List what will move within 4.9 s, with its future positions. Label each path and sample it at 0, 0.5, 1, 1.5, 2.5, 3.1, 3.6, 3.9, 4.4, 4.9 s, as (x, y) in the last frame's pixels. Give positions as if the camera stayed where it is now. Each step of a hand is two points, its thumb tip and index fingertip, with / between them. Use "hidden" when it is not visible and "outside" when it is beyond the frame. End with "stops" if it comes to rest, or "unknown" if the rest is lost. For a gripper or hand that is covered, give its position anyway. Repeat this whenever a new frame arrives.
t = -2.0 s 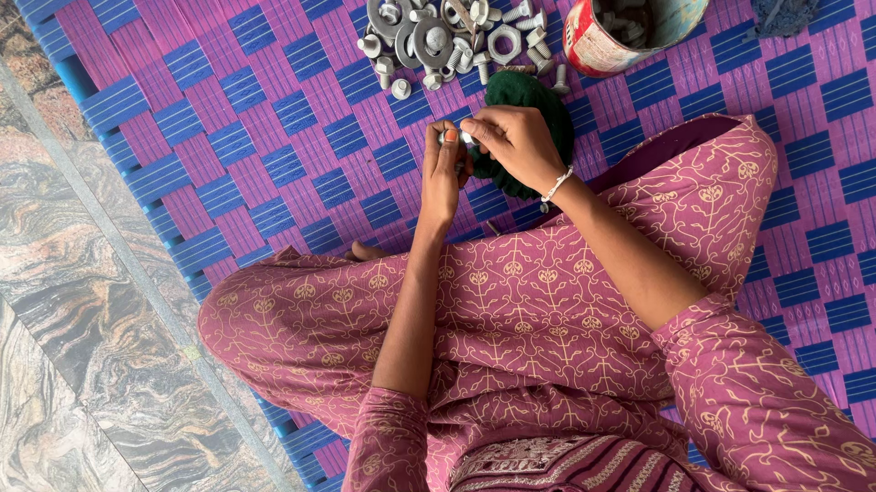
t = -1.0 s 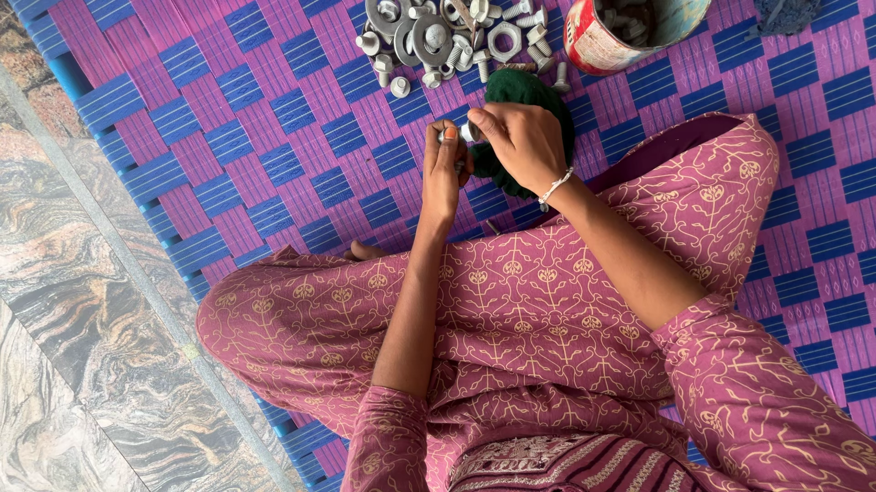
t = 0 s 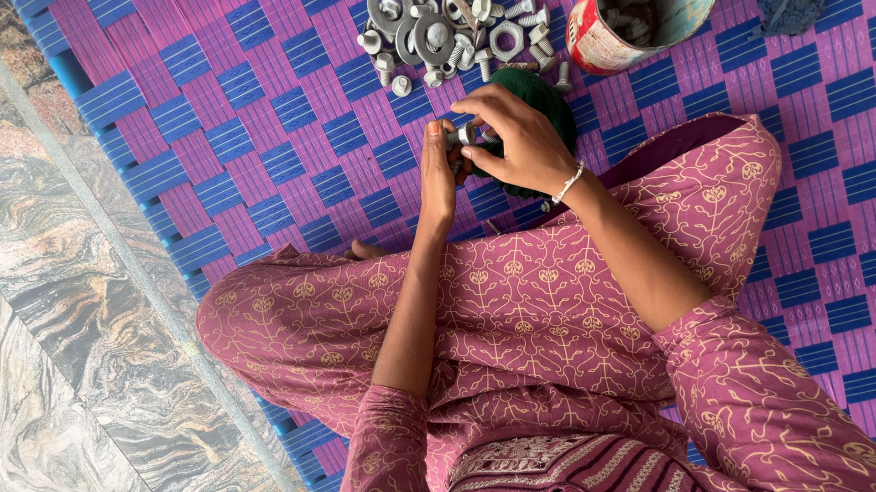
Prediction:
right hand: (462, 150)/(459, 115) (453, 149)/(449, 110) (460, 148)/(458, 106) (468, 140)/(464, 105) (465, 132)/(467, 93) (456, 149)/(453, 106) (467, 142)/(469, 103) (457, 147)/(460, 103) (464, 138)/(468, 96) (458, 151)/(459, 123)

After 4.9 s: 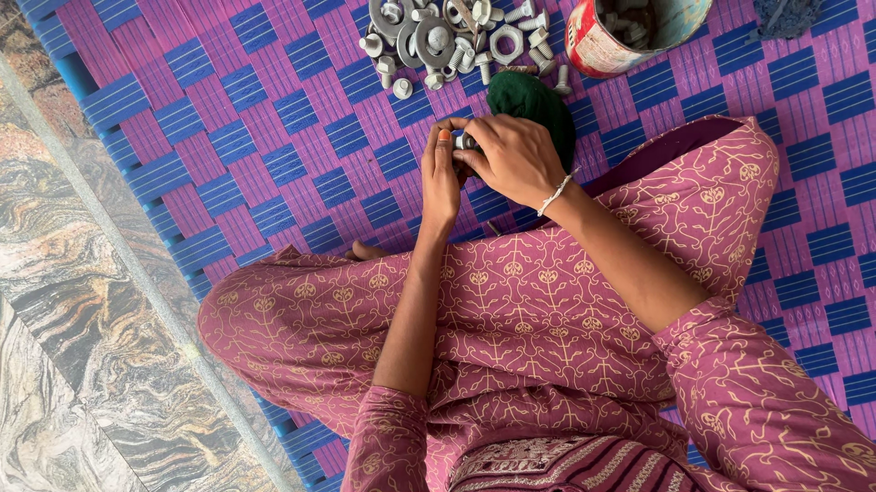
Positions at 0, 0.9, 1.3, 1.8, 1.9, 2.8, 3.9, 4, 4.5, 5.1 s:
silver bolt: (454, 141) (457, 151) (458, 142) hidden hidden hidden (480, 138) (480, 138) (484, 143) (489, 150)
silver flange nut: (463, 141) (648, 14) hidden hidden hidden hidden hidden hidden hidden hidden
dark green cloth: (535, 116) (535, 116) (520, 148) (471, 140) (466, 147) (480, 140) (501, 152) (499, 152) (512, 173) (504, 164)
left hand: (443, 132)/(466, 125) (443, 150)/(440, 117) (448, 135)/(443, 110) (444, 140)/(441, 131) (439, 148)/(438, 141) (452, 136)/(450, 126) (483, 142)/(484, 137) (484, 142)/(483, 135) (490, 158)/(490, 130) (497, 158)/(482, 147)
right hand: (459, 152)/(461, 125) (630, 13)/outside (511, 136)/(514, 81) (458, 170)/(451, 121) (450, 170)/(437, 139) (473, 161)/(459, 130) (482, 106)/(491, 108) (481, 104)/(489, 110) (479, 112)/(494, 139) (490, 112)/(495, 121)

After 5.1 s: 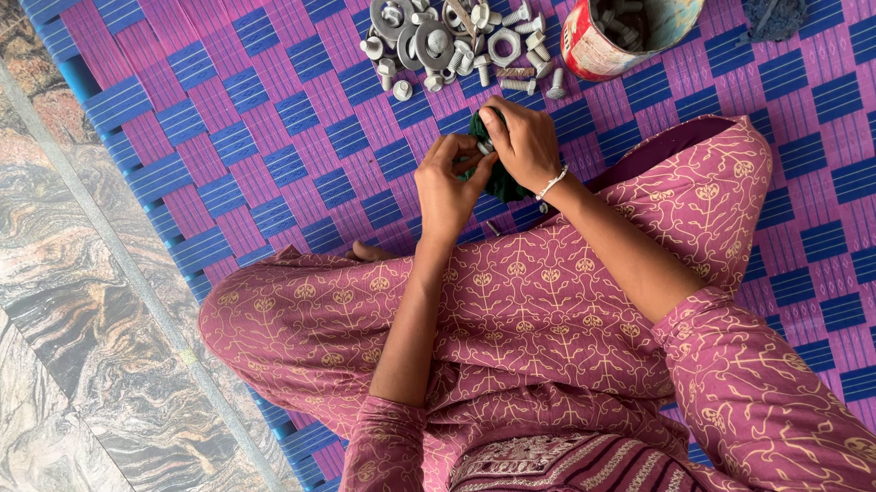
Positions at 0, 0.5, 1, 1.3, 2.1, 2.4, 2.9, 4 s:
silver bolt: (485, 148) (478, 147) (472, 146) (400, 131) (412, 131) (429, 139) (444, 130) (456, 125)
dark green cloth: (500, 161) (497, 161) (501, 159) (494, 148) (479, 195) stops
silver flange nut: hidden hidden hidden hidden hidden (473, 139) hidden (474, 117)
left hand: (493, 155)/(477, 144) (480, 141)/(462, 133) (481, 149)/(469, 140) (393, 130)/(391, 114) (426, 126)/(426, 112) (438, 139)/(435, 117) (440, 139)/(431, 119) (450, 135)/(445, 116)
right hand: (484, 110)/(490, 119) (474, 119)/(480, 106) (489, 95)/(487, 110) (496, 103)/(500, 94) (471, 108)/(448, 87) (481, 113)/(457, 84) (478, 145)/(467, 139) (472, 128)/(465, 103)

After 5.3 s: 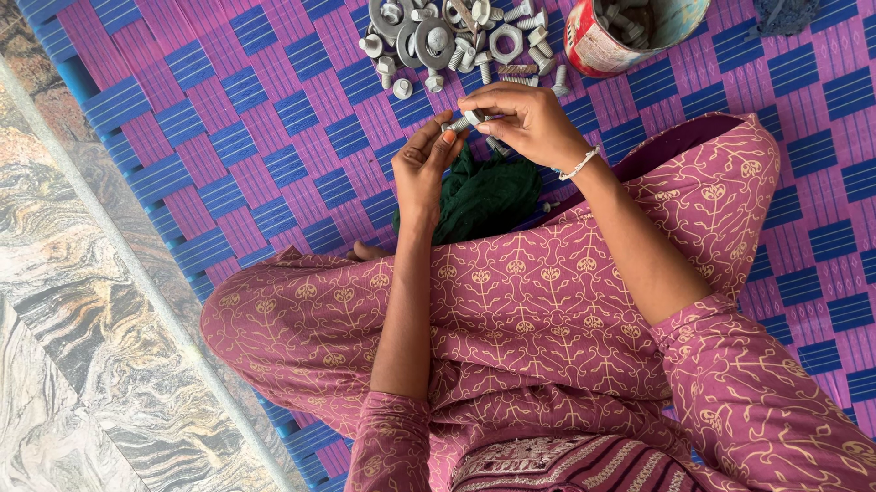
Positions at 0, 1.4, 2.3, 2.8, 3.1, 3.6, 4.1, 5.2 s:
silver bolt: (457, 126) (465, 132) (462, 133) (461, 130) (456, 131) (457, 132) (443, 152) (444, 155)
silver flange nut: (474, 118) (483, 129) (478, 132) (476, 129) (471, 127) (470, 131) (458, 148) (457, 154)
left hand: (450, 133)/(446, 112) (457, 136)/(457, 117) (453, 135)/(452, 118) (453, 134)/(450, 118) (450, 136)/(449, 117) (453, 136)/(451, 117) (414, 121)/(451, 144) (409, 124)/(449, 166)
right hand: (480, 126)/(463, 104) (490, 118)/(503, 122) (482, 127)/(494, 127) (481, 125)/(486, 120) (473, 133)/(478, 117) (469, 134)/(488, 127) (459, 161)/(456, 137) (458, 162)/(450, 143)

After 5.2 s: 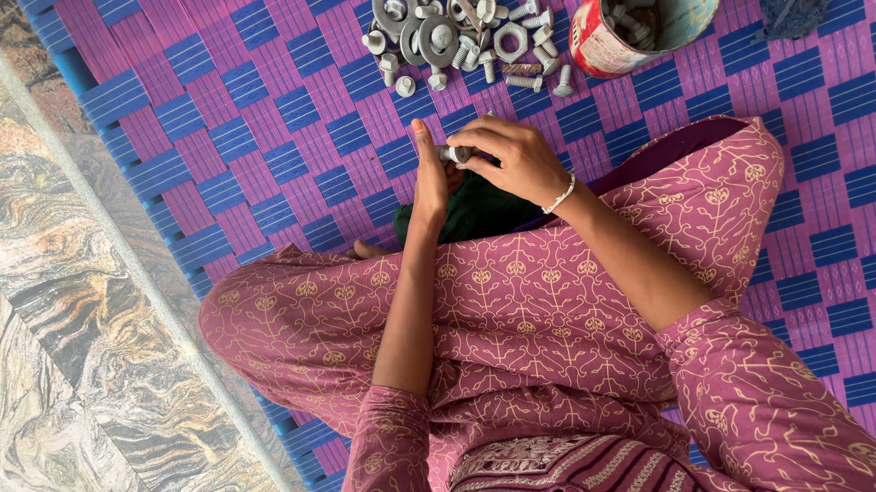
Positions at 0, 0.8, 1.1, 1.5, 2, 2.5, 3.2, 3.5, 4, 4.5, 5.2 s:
silver bolt: (446, 154) (441, 154) (447, 154) (459, 153) (458, 136) (453, 151) (446, 160) (445, 160) (444, 160) (449, 150) hidden
silver flange nut: (460, 153) (454, 151) (460, 151) (466, 153) (468, 121) (458, 149) (454, 159) (458, 160) (454, 158) (460, 148) (464, 166)
left hand: (412, 123)/(452, 165) (414, 140)/(450, 144) (423, 132)/(450, 161) (443, 129)/(463, 154) (425, 125)/(463, 156) (434, 136)/(458, 139) (417, 135)/(457, 154) (430, 142)/(450, 148) (424, 143)/(451, 155) (429, 130)/(449, 155) (436, 142)/(446, 160)
right hand: (461, 161)/(452, 142) (460, 162)/(449, 135) (457, 166)/(460, 137) (471, 136)/(474, 176) (464, 136)/(472, 129) (465, 157)/(444, 130) (448, 172)/(461, 147) (460, 157)/(484, 189) (460, 167)/(458, 140) (458, 159)/(472, 172) (457, 144)/(477, 182)

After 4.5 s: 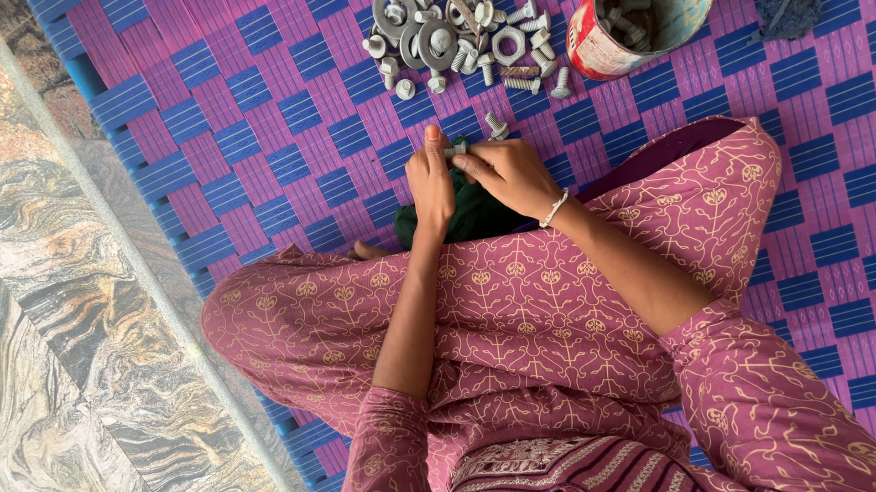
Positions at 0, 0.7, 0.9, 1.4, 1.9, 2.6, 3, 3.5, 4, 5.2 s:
silver bolt: (449, 152) hidden hidden hidden (438, 157) (442, 155) (464, 163) (455, 158) (446, 153) (457, 161)
silver flange nut: (460, 149) (464, 168) (457, 154) (452, 156) (444, 157) (447, 155) (471, 163) (464, 158) (456, 153) (462, 161)
left hand: (429, 131)/(449, 156) (436, 144)/(446, 161) (429, 136)/(448, 152) (423, 138)/(446, 156) (411, 140)/(441, 159) (418, 136)/(445, 154) (442, 140)/(460, 168) (431, 135)/(455, 152) (419, 132)/(453, 153) (433, 140)/(458, 154)
right hand: (458, 161)/(473, 173) (457, 145)/(477, 183) (461, 147)/(471, 172) (452, 168)/(470, 158) (451, 167)/(441, 138) (457, 174)/(448, 140) (469, 139)/(475, 178) (459, 165)/(473, 173) (462, 164)/(456, 142) (458, 149)/(481, 177)

